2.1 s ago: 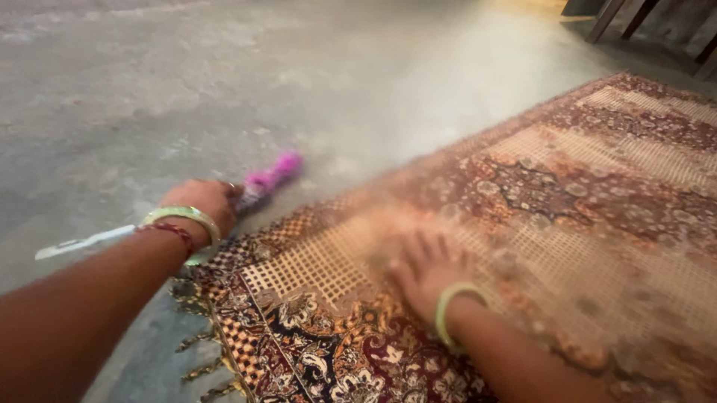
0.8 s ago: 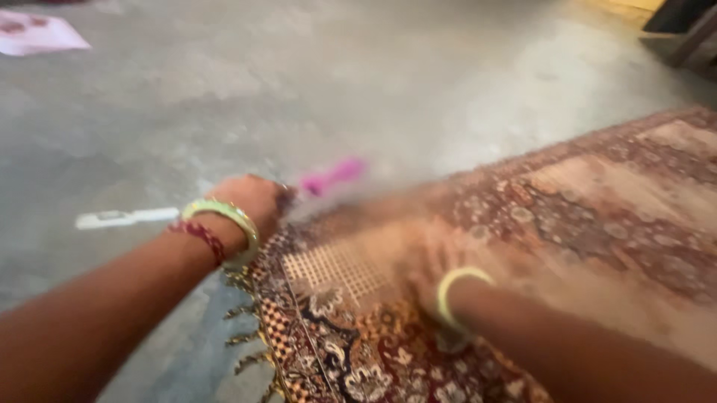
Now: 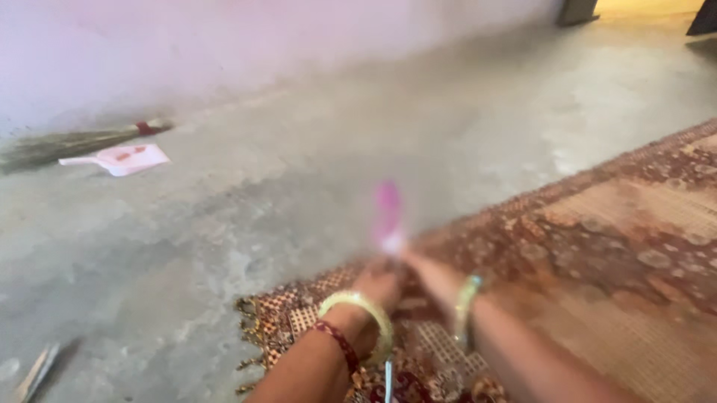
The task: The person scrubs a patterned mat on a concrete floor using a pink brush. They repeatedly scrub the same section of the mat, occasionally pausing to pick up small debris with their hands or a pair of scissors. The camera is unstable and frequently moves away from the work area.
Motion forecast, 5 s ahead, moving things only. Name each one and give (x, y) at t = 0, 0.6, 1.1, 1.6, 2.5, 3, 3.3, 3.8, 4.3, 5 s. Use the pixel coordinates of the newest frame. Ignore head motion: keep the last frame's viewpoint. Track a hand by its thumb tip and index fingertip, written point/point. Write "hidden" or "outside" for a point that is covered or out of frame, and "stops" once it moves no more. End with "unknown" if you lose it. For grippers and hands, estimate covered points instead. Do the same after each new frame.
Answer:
pink brush with white handle: (390, 255) (469, 238) (482, 271) (535, 268) (536, 329) (541, 319) (551, 391) (545, 370) (557, 375) (554, 394)
left hand: (408, 265)/(414, 260) (467, 255)/(470, 238) (430, 291)/(402, 246) (427, 290)/(400, 244) (426, 292)/(399, 252) (426, 289)/(398, 252) (425, 288)/(400, 249) (439, 353)/(444, 314) (442, 353)/(444, 315) (450, 352)/(440, 309)
right hand: (395, 246)/(381, 272) (447, 221)/(438, 246) (459, 266)/(468, 264) (521, 267)/(529, 248) (506, 334)/(513, 305) (507, 320)/(511, 300) outside/(521, 401) (525, 390)/(536, 391) (537, 398)/(547, 388) outside/(537, 402)

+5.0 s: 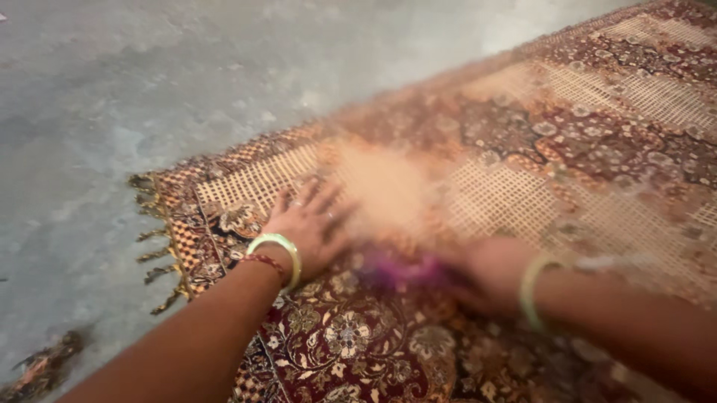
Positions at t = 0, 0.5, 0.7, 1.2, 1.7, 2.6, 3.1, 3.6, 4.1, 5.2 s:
pink brush with white handle: (459, 269) (526, 317) (576, 258) (563, 237) (532, 240) (578, 294) (488, 339) (489, 333) (525, 381) outside
left hand: (364, 239)/(359, 200) (369, 230)/(366, 195) (435, 248)/(414, 207) (509, 275)/(471, 252) (479, 298)/(452, 259) (467, 293)/(449, 234) (377, 318)/(379, 256) (379, 320)/(365, 261) (421, 326)/(410, 244) (395, 363)/(380, 296)
right hand: (449, 288)/(443, 279) (496, 340)/(482, 327) (541, 282)/(545, 270) (535, 270)/(528, 241) (508, 256)/(504, 239) (554, 301)/(552, 284) (476, 347)/(466, 329) (456, 330)/(454, 309) (502, 377)/(510, 370) outside

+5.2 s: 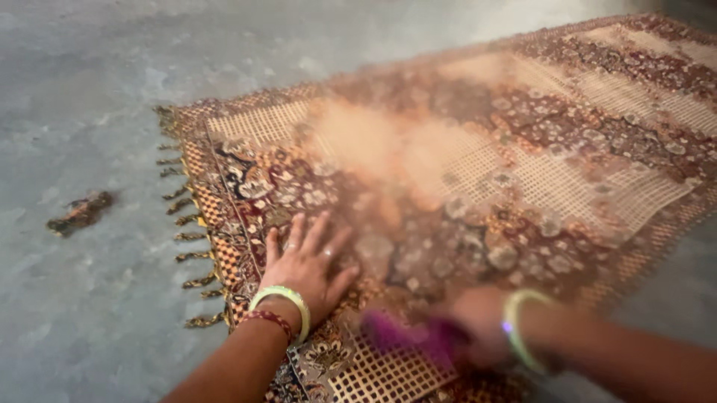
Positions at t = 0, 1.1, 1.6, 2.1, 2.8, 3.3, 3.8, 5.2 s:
pink brush with white handle: (465, 341) (439, 298) (448, 309) (448, 309) (364, 271) (333, 277) (301, 250) (356, 277)
left hand: (356, 267)/(351, 227) (351, 295)/(352, 274) (420, 363)/(432, 345) (369, 323)/(368, 312) (125, 198)/(138, 202) (161, 226)/(198, 164) (222, 244)/(237, 229) (273, 240)/(291, 200)
right hand: (448, 357)/(411, 318) (428, 311)/(414, 285) (447, 319)/(424, 296) (431, 319)/(415, 307) (349, 284)/(340, 266) (333, 296)/(325, 275) (252, 265)/(251, 219) (350, 291)/(339, 267)

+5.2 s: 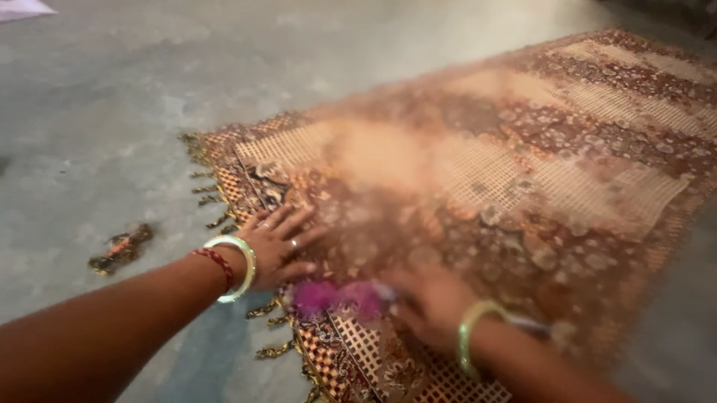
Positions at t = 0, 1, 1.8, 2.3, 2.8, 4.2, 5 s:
pink brush with white handle: (403, 302) (438, 342) (461, 310) (494, 378) (468, 315) (497, 237) (496, 359)
patterned fringed mat: (499, 151) (499, 151) (499, 151) (499, 151) (499, 151) (517, 166) (527, 165)
left hand: (317, 270)/(327, 227) (317, 326)/(350, 248) (328, 360)/(379, 277) (335, 356)/(381, 270) (331, 361)/(395, 276) outside (362, 300)/(387, 271)
right hand: (401, 317)/(384, 293) (434, 373)/(400, 354) (450, 346)/(425, 302) outside (455, 353)/(418, 301) (474, 266)/(455, 223) (452, 358)/(408, 317)

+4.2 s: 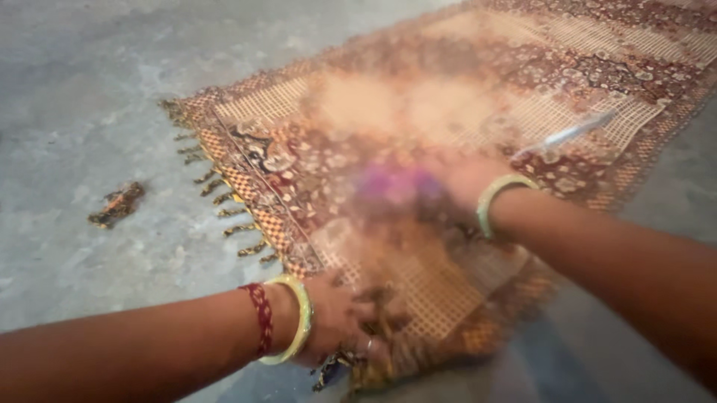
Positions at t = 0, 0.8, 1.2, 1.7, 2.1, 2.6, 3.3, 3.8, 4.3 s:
pink brush with white handle: (465, 174) (464, 275) (470, 326) (490, 330) (479, 324) (508, 368) (536, 336) (462, 235) (447, 264)
patterned fringed mat: (470, 95) (480, 93) (480, 93) (480, 93) (480, 93) (480, 93) (480, 93) (480, 93) (474, 109)
left hand: (328, 352)/(387, 364) (339, 239)/(361, 212) (334, 307)/(373, 254) (327, 302)/(371, 255) (331, 298)/(375, 247) (335, 301)/(375, 244) (335, 303)/(374, 245) (332, 303)/(363, 242) (363, 273)/(335, 289)
right hand: (442, 199)/(423, 163) (417, 272)/(376, 242) (443, 330)/(426, 323) (474, 355)/(463, 343) (481, 351)/(448, 329) (500, 378)/(455, 366) (507, 373)/(477, 345) (419, 226)/(422, 235) outside

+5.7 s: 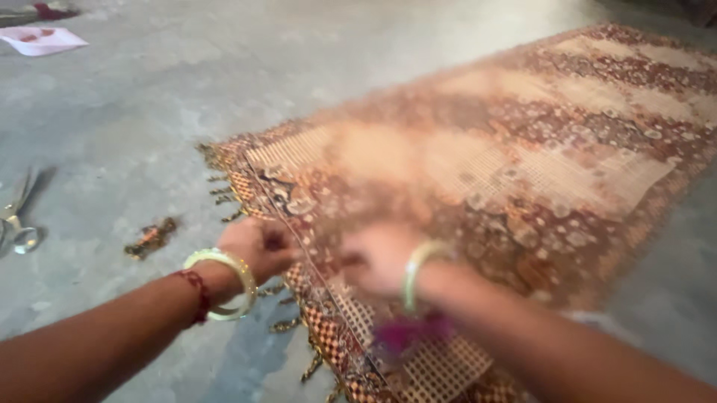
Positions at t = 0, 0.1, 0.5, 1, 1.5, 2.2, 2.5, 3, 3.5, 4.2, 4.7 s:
pink brush with white handle: (465, 325) (465, 325) (465, 325) (465, 325) (476, 294) (373, 241) (357, 232) (359, 260) (330, 291) (352, 254) (351, 246)
patterned fringed mat: (499, 146) (499, 146) (499, 146) (499, 146) (499, 146) (499, 146) (499, 146) (499, 146) (499, 146) (473, 137) (470, 138)
left hand: (296, 257)/(286, 262) (270, 248)/(267, 246) (211, 205)/(221, 208) (193, 218)/(178, 216) (178, 221)/(180, 216) (304, 259)/(307, 203) (292, 239)/(303, 231) (260, 277)/(284, 231) (273, 281)/(301, 212) (261, 275)/(271, 272) (299, 313)/(284, 308)
right hand: (351, 276)/(346, 274) (353, 279)/(351, 274) (410, 289)/(398, 288) (428, 295)/(410, 291) (455, 309)/(427, 315) (371, 269)/(370, 269) (354, 265)/(347, 254) (355, 276)/(365, 260) (337, 315)/(335, 303) (350, 281)/(358, 282) (349, 263)/(347, 271)

